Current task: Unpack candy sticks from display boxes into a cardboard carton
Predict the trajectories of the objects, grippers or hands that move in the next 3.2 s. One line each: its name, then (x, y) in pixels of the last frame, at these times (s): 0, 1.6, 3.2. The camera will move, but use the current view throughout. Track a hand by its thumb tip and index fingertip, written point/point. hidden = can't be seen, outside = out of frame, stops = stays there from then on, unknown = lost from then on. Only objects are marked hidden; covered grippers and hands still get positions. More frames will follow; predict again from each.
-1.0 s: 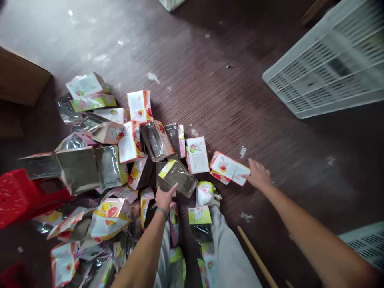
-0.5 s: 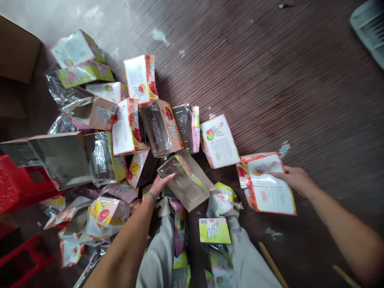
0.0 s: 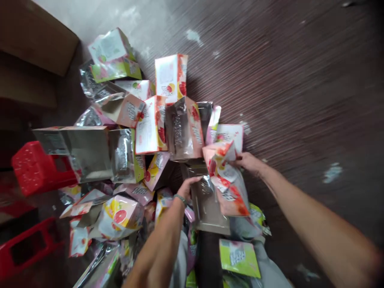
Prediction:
green candy display box with silver lining: (207, 202) outside hidden

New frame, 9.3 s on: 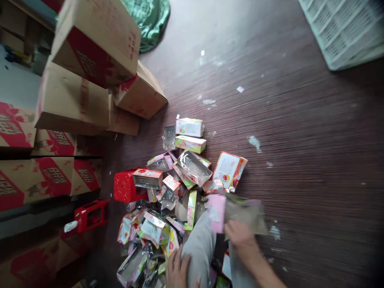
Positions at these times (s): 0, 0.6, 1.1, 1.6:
pink and green candy display box: (237, 214) (144, 226) hidden hidden
left hand: (193, 277)/(190, 256) outside outside (85, 267)/(90, 271)
right hand: (229, 231)/(226, 234) outside unknown

